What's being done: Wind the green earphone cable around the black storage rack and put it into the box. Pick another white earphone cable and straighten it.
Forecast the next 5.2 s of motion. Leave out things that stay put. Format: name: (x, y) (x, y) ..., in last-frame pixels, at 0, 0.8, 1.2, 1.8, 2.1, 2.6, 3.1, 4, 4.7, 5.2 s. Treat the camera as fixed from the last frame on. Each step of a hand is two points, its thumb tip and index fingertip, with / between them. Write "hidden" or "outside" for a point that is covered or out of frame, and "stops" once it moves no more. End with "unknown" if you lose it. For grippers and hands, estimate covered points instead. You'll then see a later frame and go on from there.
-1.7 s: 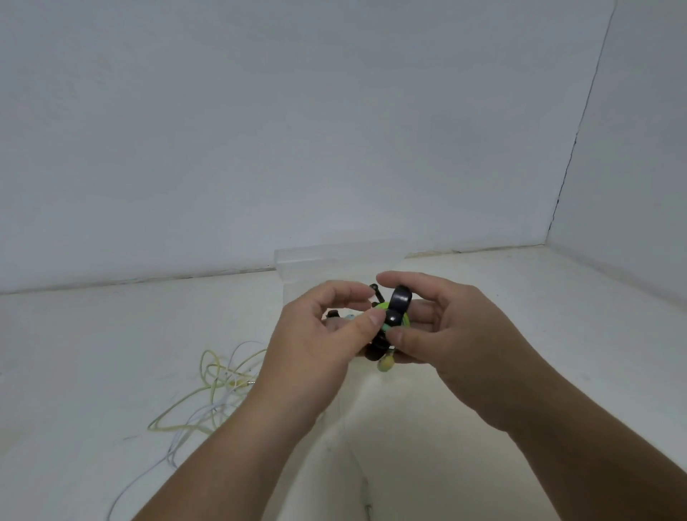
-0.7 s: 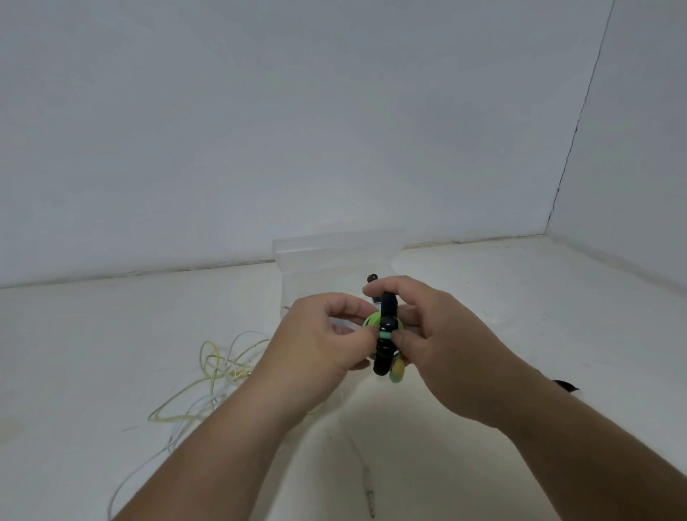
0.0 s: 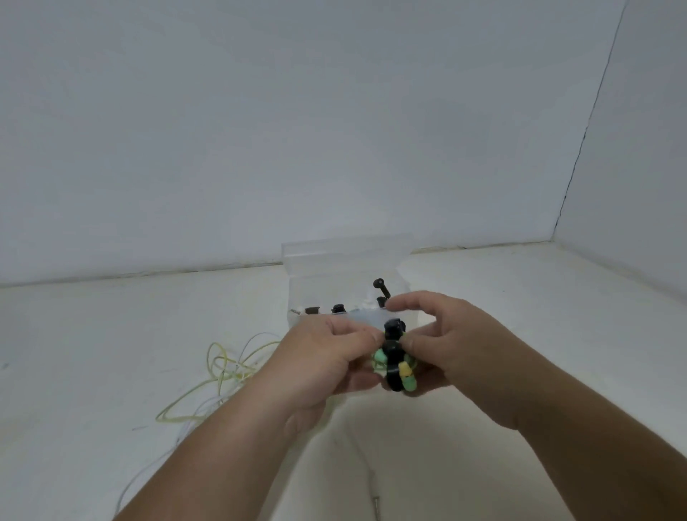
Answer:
black rack wound with green earphones: (394, 356) (339, 282) (335, 296) (319, 295) stops
white earphone cable: (352, 438) (352, 438) (352, 438) (371, 371) (394, 333) (392, 422) (358, 310) (422, 277) (426, 241) (416, 332)
yellow-green earphones with mint earbuds: (220, 381) (220, 381) (220, 381) (220, 381) (220, 381) (220, 381) (309, 393) (227, 354) (218, 360) (303, 387)
left hand: (382, 336)/(389, 343) (345, 271)/(340, 260) (335, 290)/(314, 294) (322, 324)/(302, 345) (349, 383)/(352, 331) (332, 383)/(334, 360) (360, 341)/(367, 311) (200, 300)/(167, 306) (356, 366)/(363, 303) (318, 290)/(329, 279)
right hand: (403, 337)/(385, 309) (410, 310)/(397, 315) (399, 329)/(387, 335) (425, 363)/(400, 348) (431, 305)/(423, 297) (462, 335)/(436, 344) (375, 324)/(370, 346) (539, 272)/(503, 255) (521, 261)/(497, 260) (439, 362)/(393, 334)

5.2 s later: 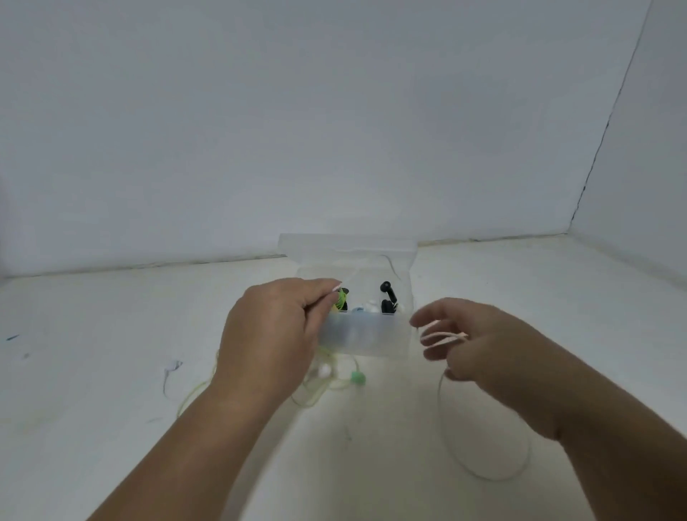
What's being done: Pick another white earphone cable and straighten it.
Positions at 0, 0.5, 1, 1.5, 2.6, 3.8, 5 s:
white earphone cable: (435, 335) (382, 322) (470, 303) (396, 383) (438, 300) (456, 364) (500, 356)
yellow-green earphones with mint earbuds: (317, 385) (347, 383) (334, 368) (343, 372) (333, 395) (333, 389) (227, 381)
left hand: (332, 288)/(342, 277) (381, 321)/(378, 320) (310, 311)/(313, 332) (350, 312)/(360, 328) (272, 303)/(290, 295) (326, 394)/(328, 321) (532, 405)/(548, 407)
right hand: (454, 361)/(407, 333) (384, 317)/(378, 340) (593, 248)/(609, 276) (402, 305)/(394, 299) (466, 276)/(483, 313) (514, 244)/(526, 285) (517, 253)/(491, 267)

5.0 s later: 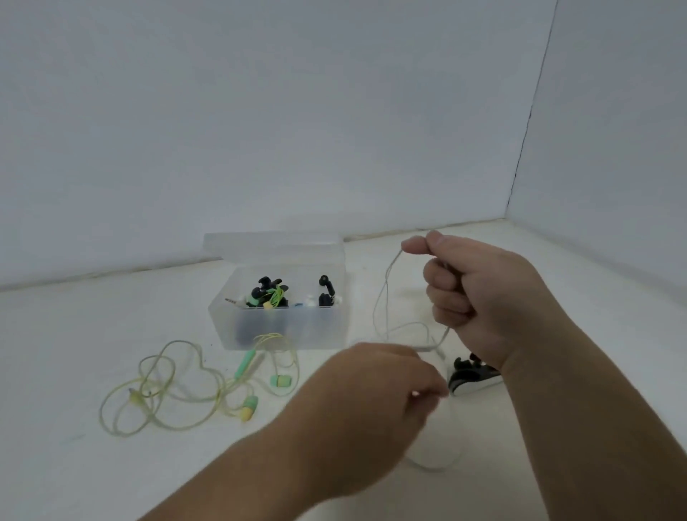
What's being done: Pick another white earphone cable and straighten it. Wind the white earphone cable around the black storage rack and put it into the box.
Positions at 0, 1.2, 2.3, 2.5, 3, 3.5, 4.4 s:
white earphone cable: (413, 338) (333, 381) (349, 384) (351, 386) (352, 384) (366, 359) (350, 354)
black cable storage rack: (473, 372) (273, 306) (308, 318) (313, 318) (290, 305) (286, 305) (316, 324)
left hand: (437, 381)/(455, 381) (268, 300)/(272, 271) (322, 334)/(320, 299) (323, 330)/(316, 283) (280, 316)/(300, 286) (285, 313)/(291, 288) (306, 331)/(326, 302)
right hand: (427, 239)/(405, 254) (309, 336)/(305, 362) (337, 311)/(333, 342) (338, 307)/(335, 338) (395, 248)/(381, 275) (463, 231)/(441, 247) (341, 294)/(345, 327)

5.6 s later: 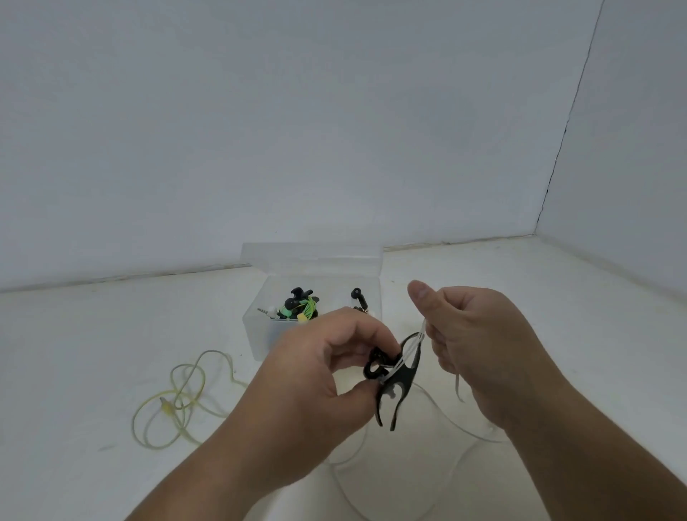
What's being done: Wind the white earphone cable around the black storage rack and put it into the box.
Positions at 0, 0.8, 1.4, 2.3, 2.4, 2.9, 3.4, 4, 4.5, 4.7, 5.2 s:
white earphone cable: (419, 381) (395, 381) (377, 413) (354, 331) (348, 332) (364, 347) (377, 354) (347, 342) (347, 323) (345, 334) (375, 335)
black cable storage rack: (395, 376) (371, 333) (329, 313) (347, 321) (339, 318) (358, 349) (372, 353) (330, 313) (331, 314) (336, 321) (363, 344)
left hand: (385, 383)/(406, 353) (378, 348)/(367, 321) (328, 324)/(323, 301) (349, 337)/(340, 316) (340, 331)/(332, 309) (347, 356)/(364, 336) (368, 368)/(370, 340) (327, 326)/(318, 304) (336, 326)/(327, 296) (338, 334)/(335, 303) (355, 353)/(370, 329)
right hand: (410, 282)/(453, 330) (385, 307)/(410, 359) (354, 343)/(354, 383) (364, 363)/(364, 409) (357, 364)/(354, 408) (380, 328)/(378, 360) (388, 317)/(395, 350) (356, 360)/(355, 400) (379, 326)/(380, 363) (352, 362)/(351, 403) (400, 315)/(394, 344)

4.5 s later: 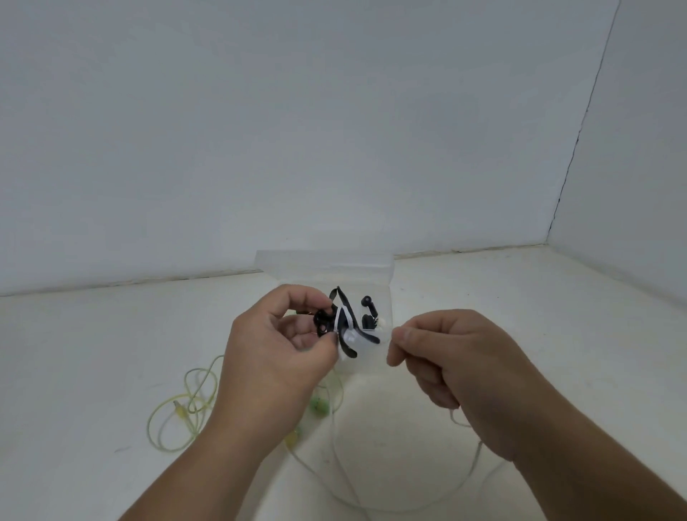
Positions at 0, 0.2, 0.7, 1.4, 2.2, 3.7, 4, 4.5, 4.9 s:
white earphone cable: (360, 331) (358, 343) (387, 344) (403, 359) (371, 345) (383, 337) (356, 325) (370, 345) (400, 365)
black cable storage rack: (343, 322) (348, 329) (375, 352) (396, 369) (367, 336) (381, 340) (351, 325) (366, 350) (393, 370)
left hand: (348, 334)/(340, 304) (350, 342)/(348, 312) (367, 361)/(383, 338) (399, 372)/(394, 343) (360, 343)/(361, 323) (372, 354)/(351, 340) (346, 338)/(332, 324) (354, 350)/(365, 336) (382, 373)/(377, 356)
right hand: (391, 335)/(392, 372) (364, 370)/(364, 411) (413, 324)/(406, 353) (412, 324)/(408, 351) (365, 398)/(368, 418) (382, 358)/(384, 405) (368, 362)/(371, 414) (403, 327)/(393, 359) (430, 299)/(420, 329)

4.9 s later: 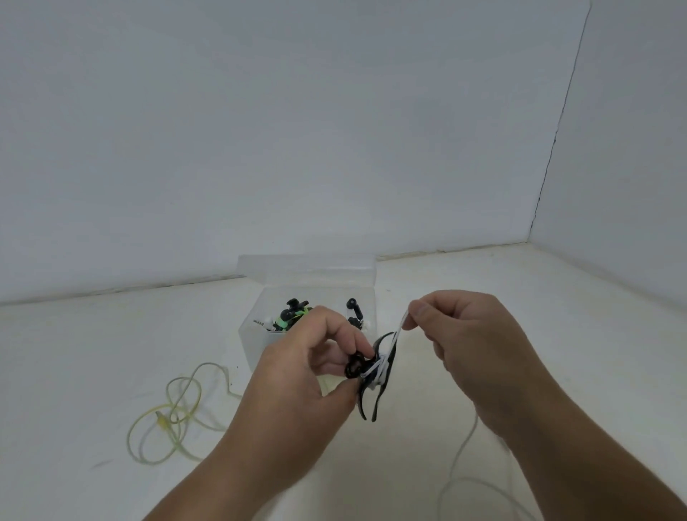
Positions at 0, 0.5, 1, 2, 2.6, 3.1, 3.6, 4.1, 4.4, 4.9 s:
white earphone cable: (382, 367) (385, 370) (358, 331) (377, 370) (354, 333) (337, 324) (328, 315) (349, 331) (361, 355) (373, 342)
black cable storage rack: (375, 373) (377, 376) (353, 341) (368, 372) (349, 340) (331, 327) (322, 321) (342, 334) (354, 358) (355, 355)
left hand: (365, 376)/(358, 360) (370, 386)/(361, 359) (351, 353)/(323, 331) (356, 376)/(362, 353) (356, 353)/(336, 332) (336, 339)/(319, 317) (321, 333)/(318, 310) (332, 346)/(344, 326) (332, 364)/(365, 348) (335, 356)/(373, 345)
right hand: (412, 301)/(402, 331) (408, 304)/(401, 342) (378, 342)/(373, 384) (405, 299)/(406, 340) (372, 339)/(374, 381) (369, 347)/(365, 373) (348, 379)/(331, 410) (362, 341)/(351, 381) (391, 318)/(385, 350) (409, 288)/(396, 329)

